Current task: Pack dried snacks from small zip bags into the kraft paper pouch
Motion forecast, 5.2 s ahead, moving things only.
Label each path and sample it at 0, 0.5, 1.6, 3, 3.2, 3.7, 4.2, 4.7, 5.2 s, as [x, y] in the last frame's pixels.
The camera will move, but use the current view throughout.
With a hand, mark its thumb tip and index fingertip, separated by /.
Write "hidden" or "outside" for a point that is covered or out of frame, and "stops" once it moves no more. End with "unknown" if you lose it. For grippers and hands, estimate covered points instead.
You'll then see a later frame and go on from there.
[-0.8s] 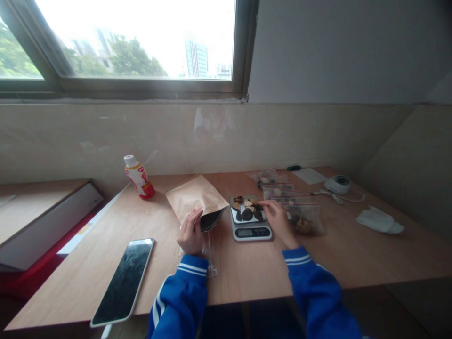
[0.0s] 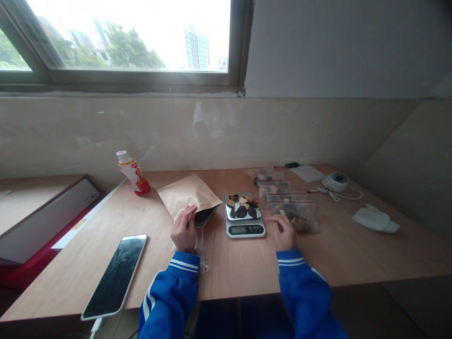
kraft paper pouch: [189, 198] [178, 193] stops
small clear zip bag: [202, 251] [202, 251] [225, 247] [218, 226] [217, 224] [216, 224] [216, 224] [217, 226] [218, 229]
dried snack slices: [242, 207] [242, 207] [242, 207] [219, 215] [234, 206] [235, 202] [232, 202] [216, 227] [217, 227]
left hand: [194, 214]/[196, 208] [190, 217]/[194, 205] [204, 244]/[205, 243] [207, 227]/[203, 225] stops
right hand: [275, 222]/[266, 221] [276, 222]/[267, 219] [249, 240]/[243, 239] [217, 217]/[215, 200] [237, 198]/[233, 193] [238, 207]/[239, 200] [226, 202]/[224, 195] [227, 196]/[219, 194] [231, 202]/[230, 201]

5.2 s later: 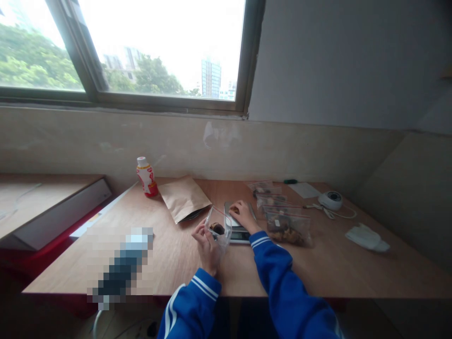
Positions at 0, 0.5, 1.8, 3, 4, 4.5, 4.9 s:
small clear zip bag: [218, 231] [218, 231] [217, 231] [219, 233] [260, 254] [250, 259] [254, 261]
dried snack slices: [217, 230] [217, 231] [217, 231] [219, 234] [259, 262] [250, 269] [256, 271]
left hand: [206, 228]/[204, 227] [206, 228]/[204, 228] [205, 229]/[203, 227] [204, 227]/[203, 227] [246, 247]/[250, 244] [226, 237]/[226, 231] [226, 247]/[227, 246]
right hand: [231, 210]/[230, 209] [239, 208]/[238, 209] [236, 200]/[232, 199] [240, 205]/[235, 205] [275, 243]/[272, 243] [280, 248]/[272, 245] [286, 244]/[281, 242]

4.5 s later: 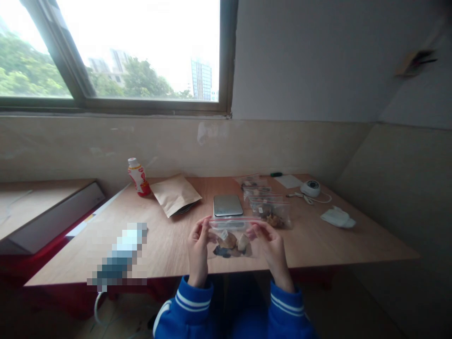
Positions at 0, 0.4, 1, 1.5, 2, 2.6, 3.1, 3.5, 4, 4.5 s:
left hand: [209, 221]/[210, 217] [209, 229]/[211, 230] [204, 232]/[206, 235] [209, 233]/[211, 236] [203, 237]/[203, 237] [206, 230]/[209, 233] [206, 231]/[206, 232] [204, 230]/[206, 229] [204, 231]/[203, 231] [202, 232]/[203, 232]
right hand: [254, 225]/[250, 225] [260, 223]/[257, 223] [257, 226]/[257, 225] [263, 224]/[260, 224] [256, 225]/[255, 224] [251, 228]/[248, 229] [249, 228]/[249, 230] [247, 228]/[247, 225] [242, 228]/[244, 224] [237, 230]/[237, 229]

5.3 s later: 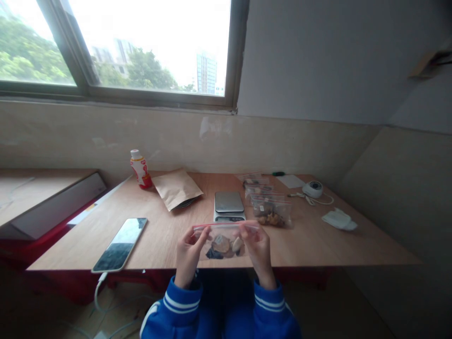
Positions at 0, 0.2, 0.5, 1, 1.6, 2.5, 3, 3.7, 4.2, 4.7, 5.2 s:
small clear zip bag: [225, 241] [225, 243] [224, 244] [224, 241] [225, 244] [224, 245] [223, 242] [246, 242] [276, 223] [273, 224] [271, 224]
dried snack slices: [225, 247] [225, 249] [224, 249] [224, 248] [225, 250] [224, 252] [224, 250] [248, 249] [275, 232] [270, 230] [268, 230]
left hand: [209, 229]/[208, 232] [210, 229]/[209, 233] [209, 231]/[208, 233] [211, 232]/[208, 219] [217, 233]/[218, 234] [224, 234]/[225, 234] [223, 230]/[225, 230] [228, 221]/[239, 235] [201, 220]/[210, 224] [192, 224]/[194, 220] [190, 224]/[188, 217]
right hand: [240, 227]/[239, 226] [239, 228]/[240, 229] [240, 229]/[240, 232] [239, 229]/[237, 226] [235, 229]/[233, 231] [229, 232]/[228, 235] [226, 229]/[225, 231] [263, 222]/[255, 232] [286, 209]/[296, 204] [275, 218]/[274, 212] [275, 218]/[273, 213]

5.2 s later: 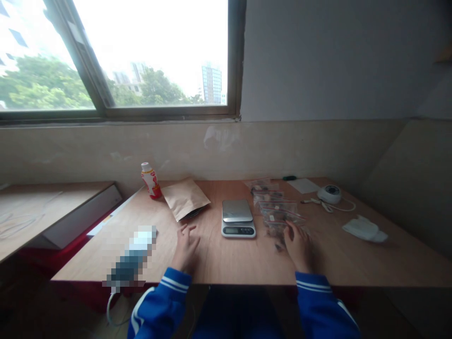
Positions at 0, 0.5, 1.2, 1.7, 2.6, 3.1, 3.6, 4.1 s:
kraft paper pouch: [186, 199] [188, 194] [200, 209] stops
small clear zip bag: [284, 234] [284, 234] [284, 234] [284, 239] [215, 239] [216, 242] [241, 244] [237, 237]
dried snack slices: [281, 242] [281, 242] [281, 242] [285, 248] [222, 255] [223, 259] [244, 246] [238, 246]
left hand: [198, 235]/[196, 228] [188, 205]/[191, 202] [190, 175]/[184, 171] [228, 236]/[230, 227] [225, 240]/[227, 246] [220, 241]/[221, 255] [219, 243]/[219, 262] [223, 251]/[230, 244]
right hand: [288, 228]/[286, 223] [288, 228]/[285, 222] [289, 231]/[283, 219] [293, 232]/[287, 226] [227, 241]/[223, 238] [221, 245]/[222, 250] [265, 229]/[266, 232] [261, 229]/[260, 231]

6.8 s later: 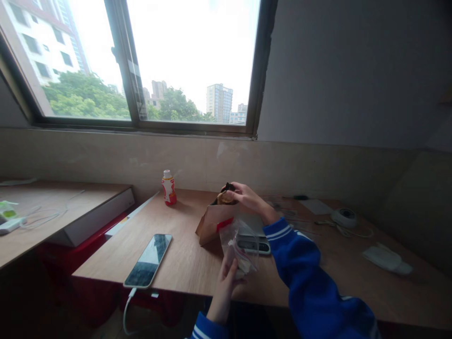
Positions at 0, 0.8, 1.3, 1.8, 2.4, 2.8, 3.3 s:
small clear zip bag: [238, 249] [231, 243] [225, 243] [232, 244] [231, 241] [233, 242] [232, 244]
left hand: [236, 260]/[232, 246] [220, 254]/[226, 243] [227, 254]/[219, 237] [219, 250]/[213, 235] [223, 259]/[219, 243] [223, 256]/[222, 249] [221, 255]/[219, 250]
right hand: [224, 194]/[222, 191] [233, 201]/[225, 204] [238, 228]/[232, 233] [235, 265]/[226, 259] [226, 258]/[218, 253] [227, 255]/[220, 246] [223, 256]/[220, 252]

